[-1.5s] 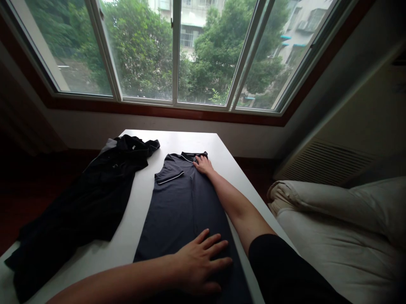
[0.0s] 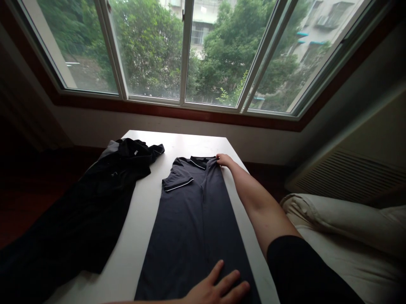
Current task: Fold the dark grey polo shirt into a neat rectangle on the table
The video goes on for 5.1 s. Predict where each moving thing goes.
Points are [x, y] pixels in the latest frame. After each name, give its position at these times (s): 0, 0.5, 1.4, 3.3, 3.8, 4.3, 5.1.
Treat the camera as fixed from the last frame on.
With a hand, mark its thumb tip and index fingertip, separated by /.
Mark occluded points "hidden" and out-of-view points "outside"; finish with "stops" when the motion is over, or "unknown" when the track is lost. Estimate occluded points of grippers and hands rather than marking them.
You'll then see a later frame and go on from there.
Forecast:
dark grey polo shirt: [197, 218] [196, 220] [197, 222] [209, 223] [215, 221] stops
left hand: outside outside outside/[247, 297] unknown
right hand: [217, 162]/[216, 160] [215, 159]/[213, 155] [203, 168]/[205, 162] outside/[189, 303] outside outside outside/[207, 281]

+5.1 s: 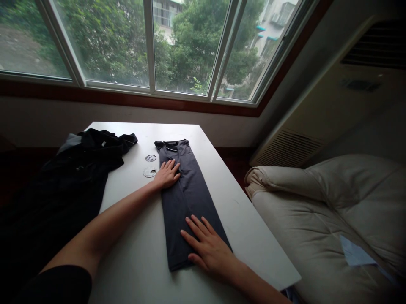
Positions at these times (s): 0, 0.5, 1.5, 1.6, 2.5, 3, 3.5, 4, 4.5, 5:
dark grey polo shirt: [188, 193] [188, 200] [189, 219] [189, 220] [190, 250] [191, 257] [194, 266] [192, 257] outside outside
left hand: [180, 174]/[180, 164] [182, 191]/[183, 178] [188, 260]/[200, 238] [188, 287]/[205, 259] outside outside outside outside outside outside
right hand: [190, 257]/[180, 233] [199, 284]/[187, 261] [247, 299]/[232, 282] outside/[230, 289] outside outside outside outside outside outside/[250, 290]

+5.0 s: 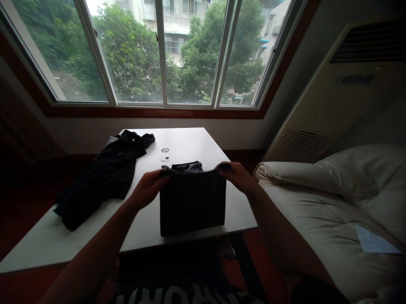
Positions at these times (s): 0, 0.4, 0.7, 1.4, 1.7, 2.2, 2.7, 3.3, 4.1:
dark grey polo shirt: [193, 199] [188, 190] stops
left hand: [169, 177]/[170, 182] [166, 169]/[163, 164] [171, 172]/[171, 168] [171, 168]/[173, 167] [166, 169]/[169, 168] [169, 172]/[168, 167] [178, 176]/[179, 168] [178, 176]/[175, 167] [176, 176]/[174, 167]
right hand: [217, 172]/[213, 172] [201, 163]/[201, 160] [198, 167]/[198, 163] [200, 168]/[196, 166] [199, 167]/[196, 162] [195, 169]/[194, 163] [192, 174]/[191, 167] stops

